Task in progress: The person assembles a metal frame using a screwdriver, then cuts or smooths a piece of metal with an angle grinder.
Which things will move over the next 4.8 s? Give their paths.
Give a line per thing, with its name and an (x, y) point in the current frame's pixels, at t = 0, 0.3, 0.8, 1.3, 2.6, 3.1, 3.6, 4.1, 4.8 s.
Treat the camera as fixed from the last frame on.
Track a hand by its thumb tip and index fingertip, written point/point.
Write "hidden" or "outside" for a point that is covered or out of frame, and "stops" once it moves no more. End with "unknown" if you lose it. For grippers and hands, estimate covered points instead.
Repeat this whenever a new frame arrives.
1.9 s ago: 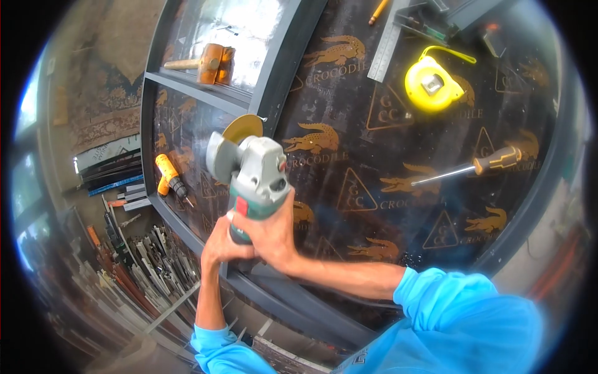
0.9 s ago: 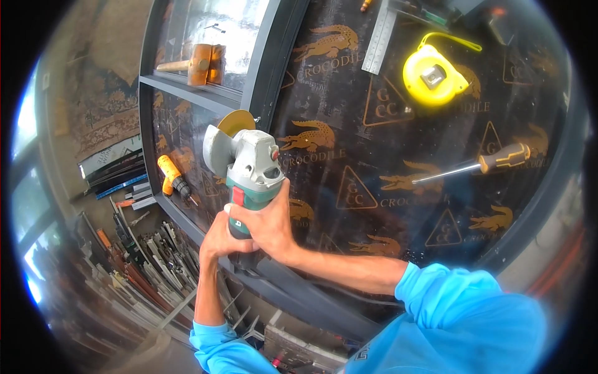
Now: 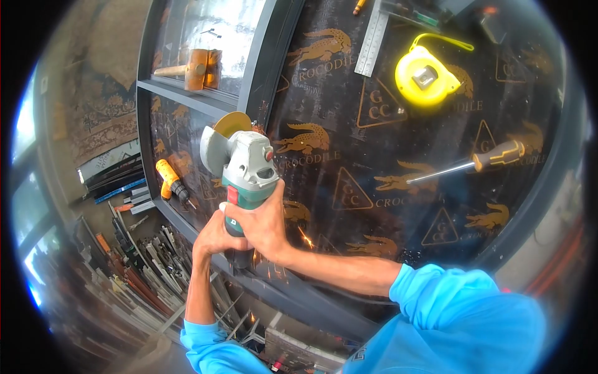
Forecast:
green and silver angle grinder: (247, 180) (247, 182) (247, 182) (246, 178) (258, 180) (249, 183) (249, 178) (263, 192) (439, 324)
left hand: (251, 242)/(251, 212) (251, 244)/(251, 213) (248, 243)/(248, 208) (245, 247)/(247, 203) (252, 248)/(256, 211) (256, 246)/(253, 209) (255, 240)/(253, 212) (273, 261)/(266, 213) (468, 346)/(451, 310)
right hand: (226, 205)/(260, 178) (226, 206)/(259, 182) (226, 204)/(259, 179) (224, 202)/(258, 178) (233, 206)/(270, 181) (232, 210)/(265, 180) (230, 202)/(262, 176) (244, 227)/(280, 187) (425, 332)/(417, 299)

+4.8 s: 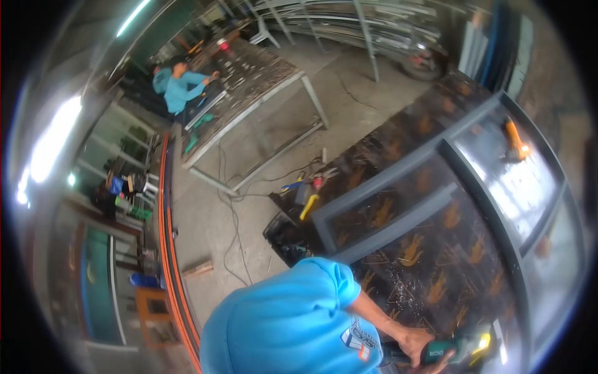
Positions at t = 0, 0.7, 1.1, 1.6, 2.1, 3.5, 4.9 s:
green and silver angle grinder: (448, 350) (472, 351) (497, 310) (499, 293) (501, 290) (504, 295) (501, 299)
left hand: (411, 367)/(431, 350) outside/(453, 363) (474, 342)/(485, 333) (484, 321)/(490, 311) (488, 317)/(493, 310) (490, 315)/(498, 297) (484, 322)/(498, 291)
right hand: (449, 345)/(451, 335) (471, 356)/(476, 348) (486, 318)/(511, 310) (494, 301)/(515, 291) (496, 300)/(516, 290) (496, 298)/(505, 302) (497, 304)/(494, 295)

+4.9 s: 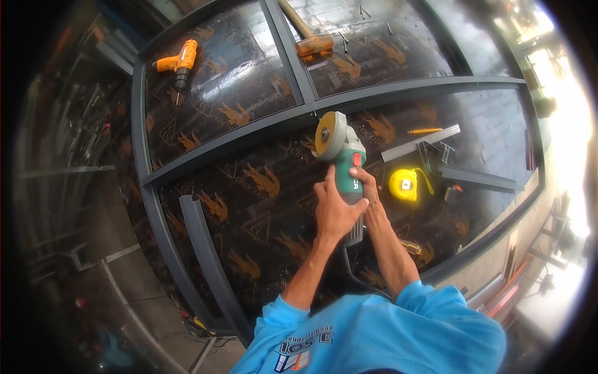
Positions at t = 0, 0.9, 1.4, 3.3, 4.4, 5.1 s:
green and silver angle grinder: (347, 161) (342, 158) (342, 157) (365, 139) (366, 141) (361, 157)
left hand: (366, 203)/(329, 167) (359, 198)/(324, 164) (359, 197)/(322, 164) (399, 168)/(353, 151) (399, 171)/(354, 153) (389, 201)/(366, 160)

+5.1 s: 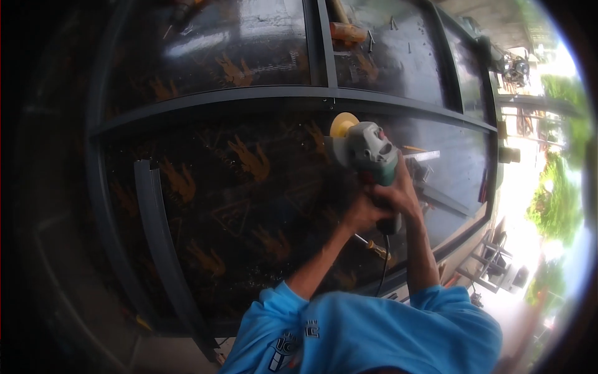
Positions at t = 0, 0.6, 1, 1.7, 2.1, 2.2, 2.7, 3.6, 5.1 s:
green and silver angle grinder: (376, 161) (356, 150) (355, 149) (365, 153) (361, 148) (360, 148) (445, 208) (480, 161) (472, 144)
left hand: (394, 209)/(374, 164) (366, 202)/(367, 164) (365, 196)/(368, 166) (380, 208)/(362, 160) (377, 202)/(360, 159) (374, 202)/(358, 162) (437, 262)/(442, 231) (485, 171)/(482, 170) (480, 153)/(479, 149)
right hand: (371, 184)/(383, 145) (352, 170)/(377, 137) (351, 169)/(377, 136) (359, 175)/(367, 146) (355, 170)/(364, 140) (354, 171)/(362, 141) (440, 238)/(458, 205) (480, 179)/(490, 161) (474, 161)/(480, 142)

